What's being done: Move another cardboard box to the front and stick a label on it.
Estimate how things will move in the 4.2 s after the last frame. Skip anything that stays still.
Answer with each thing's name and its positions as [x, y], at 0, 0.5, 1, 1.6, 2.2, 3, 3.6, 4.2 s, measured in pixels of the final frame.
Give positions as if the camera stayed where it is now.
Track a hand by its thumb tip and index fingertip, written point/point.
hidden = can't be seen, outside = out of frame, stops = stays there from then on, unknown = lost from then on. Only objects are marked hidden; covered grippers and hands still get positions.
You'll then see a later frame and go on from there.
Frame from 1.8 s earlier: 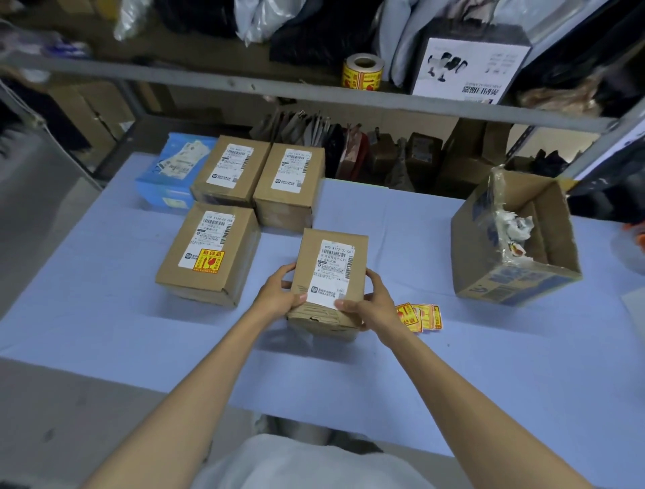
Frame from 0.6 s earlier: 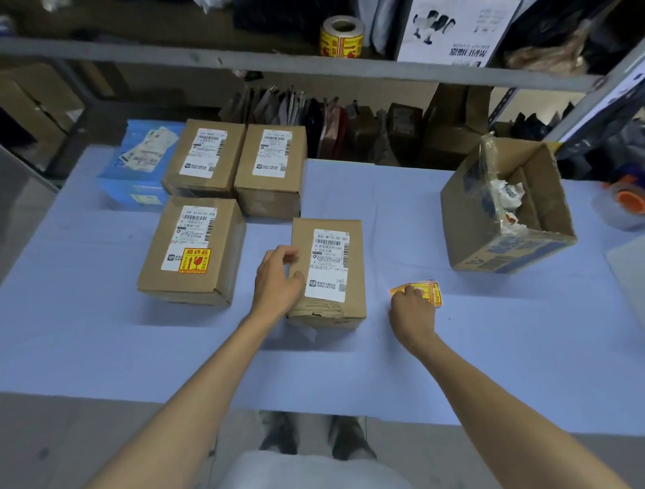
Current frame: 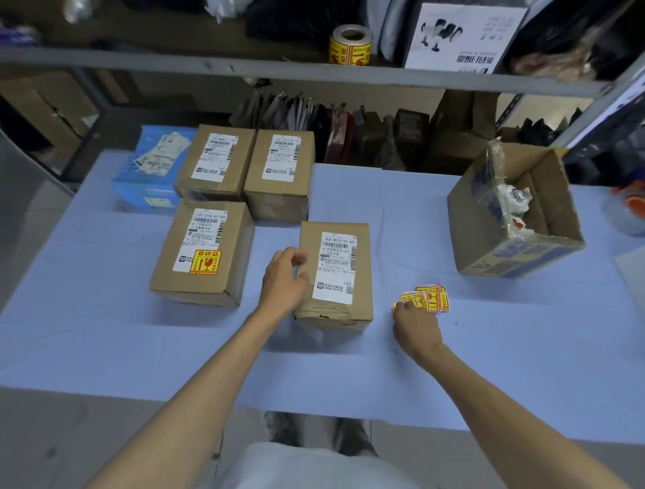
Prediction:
yellow and red fragile sticker: hidden [412, 299] [377, 246] [337, 249] [337, 242] [338, 247] [323, 240] [325, 244]
left hand: [301, 274]/[306, 256] [300, 273]/[307, 256] [354, 261]/[349, 245] [327, 245]/[321, 240] [320, 238]/[320, 234] [323, 231]/[327, 236] [316, 237]/[319, 241] [320, 241]/[327, 249]
right hand: [408, 317]/[402, 308] [407, 312]/[404, 300] [388, 242]/[380, 230] [338, 258]/[335, 239] [342, 239]/[346, 233] [334, 235]/[335, 234] [327, 241]/[323, 240] [332, 243]/[326, 243]

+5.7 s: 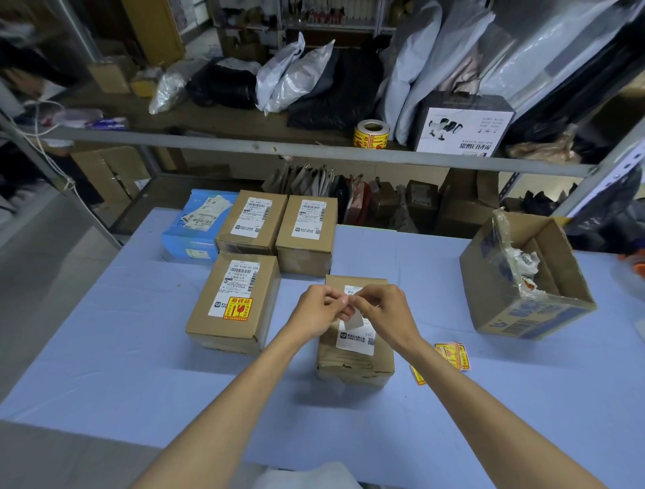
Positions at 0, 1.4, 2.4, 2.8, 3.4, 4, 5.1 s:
yellow and red fragile sticker: [353, 313] [349, 304] [350, 303] [348, 299] [358, 299] [362, 305] [356, 302]
left hand: [345, 297]/[350, 303] [346, 294]/[344, 297] [345, 294]/[351, 295] [347, 285]/[346, 295] [333, 283]/[324, 292] [353, 295]/[350, 297] [349, 296]/[343, 297]
right hand: [352, 296]/[349, 305] [360, 294]/[357, 300] [357, 305]/[351, 297] [357, 297]/[360, 298] [363, 296]/[364, 288] [364, 298]/[356, 291] [369, 298]/[370, 301]

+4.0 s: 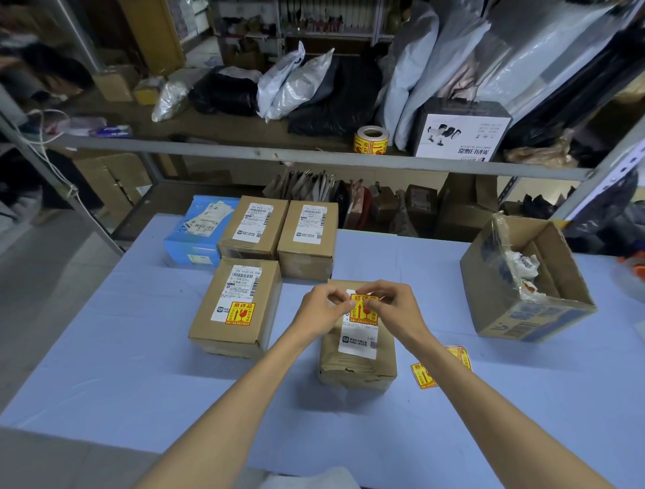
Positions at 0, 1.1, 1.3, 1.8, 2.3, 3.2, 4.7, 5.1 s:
yellow and red fragile sticker: [364, 309] [358, 306] [357, 308] [363, 325] [368, 336] [365, 340] stops
left hand: [355, 299]/[352, 301] [351, 300]/[345, 301] [351, 304]/[344, 303] [354, 320]/[346, 316] [358, 331]/[346, 325] [356, 336]/[341, 329] [354, 333]/[325, 314] [361, 344]/[325, 312]
right hand: [366, 302]/[358, 295] [371, 302]/[372, 305] [371, 304]/[371, 306] [377, 323]/[382, 312] [383, 334]/[386, 324] [384, 338]/[385, 329] [379, 331]/[389, 320] [372, 338]/[386, 322]

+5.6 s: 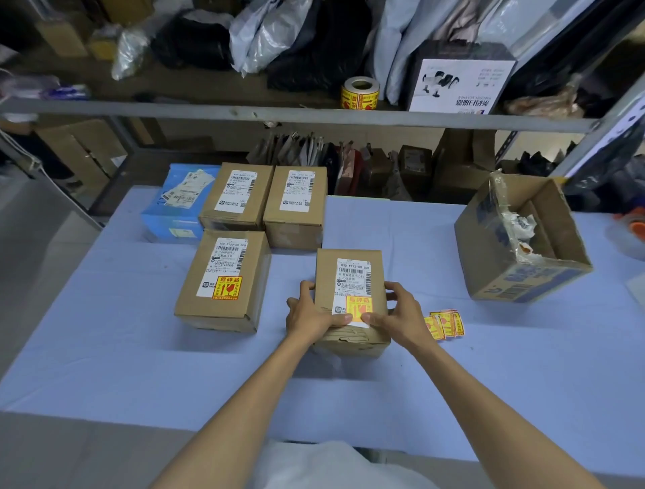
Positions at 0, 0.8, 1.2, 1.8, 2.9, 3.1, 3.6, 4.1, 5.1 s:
cardboard box with white shipping label: [351, 301] [302, 286] [265, 280] [252, 277] stops
yellow and red fragile sticker: [359, 309] [305, 290] [264, 282] [256, 281] stops
white sticker backing paper: hidden hidden hidden [285, 268] [418, 225] [446, 226] [459, 229] [498, 239] hidden
left hand: [354, 318]/[320, 288] [292, 291]/[274, 267] [251, 285]/[240, 264] [279, 266]/[276, 252] [409, 220]/[413, 224] [439, 223]/[440, 224] [463, 217]/[461, 224] [491, 240]/[498, 240] [371, 219]/[373, 214]
right hand: [361, 314]/[379, 284] [313, 305]/[330, 263] [272, 297]/[289, 254] [292, 277]/[296, 254] [425, 226]/[419, 227] [450, 225]/[449, 223] [466, 226]/[460, 221] [501, 236]/[502, 239] [435, 216]/[429, 205]

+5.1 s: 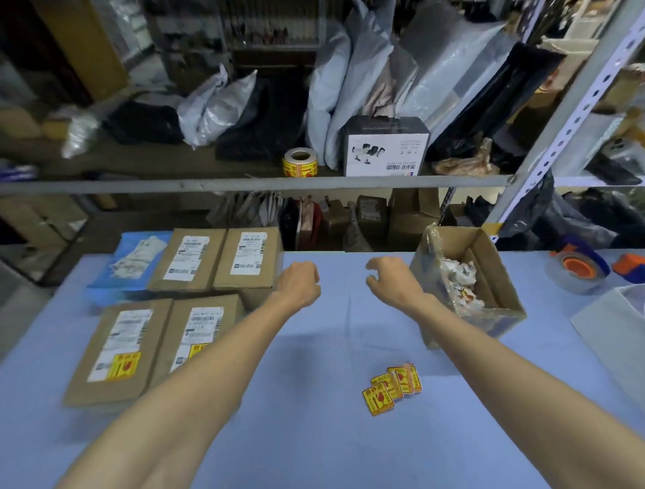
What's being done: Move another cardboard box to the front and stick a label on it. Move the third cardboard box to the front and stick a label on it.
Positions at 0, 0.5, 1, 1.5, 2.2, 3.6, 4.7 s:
cardboard box with white shipping label: [249, 264] [249, 264] [248, 262] [279, 265] [298, 318] [304, 359] [305, 360]
left hand: [312, 283]/[315, 276] [232, 286]/[236, 275] [231, 272]/[232, 259] [273, 281]/[251, 260] [277, 344]/[266, 315] [280, 379]/[266, 338] [280, 373]/[275, 338]
right hand: [372, 275]/[369, 263] [282, 283]/[285, 278] [252, 274]/[272, 262] [292, 279]/[308, 254] [312, 346]/[324, 299] [313, 382]/[336, 333] [364, 393]/[376, 390]

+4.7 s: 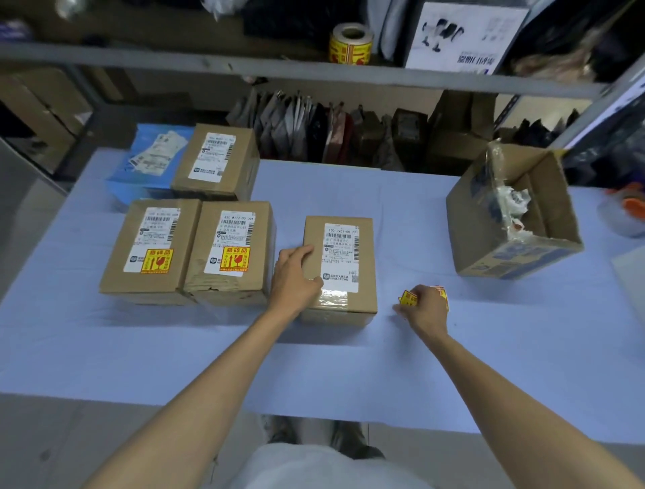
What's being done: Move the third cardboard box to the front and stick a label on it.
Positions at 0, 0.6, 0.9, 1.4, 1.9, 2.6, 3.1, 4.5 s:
yellow and red fragile sticker: [410, 298] [360, 250] [349, 252] [336, 252] [332, 257] [328, 258] [327, 259] [323, 260]
left hand: [316, 280]/[312, 247] [341, 247]/[342, 249] [329, 244]/[332, 248] [318, 246]/[322, 251] [321, 242]/[327, 247] [325, 242]/[325, 248] [317, 240]/[319, 248] [314, 241]/[312, 246]
right hand: [395, 308]/[408, 305] [352, 243]/[348, 243] [342, 243]/[338, 244] [330, 246]/[347, 231] [331, 243]/[324, 246] [331, 242]/[323, 250] [341, 244]/[332, 253] [332, 251]/[332, 248]

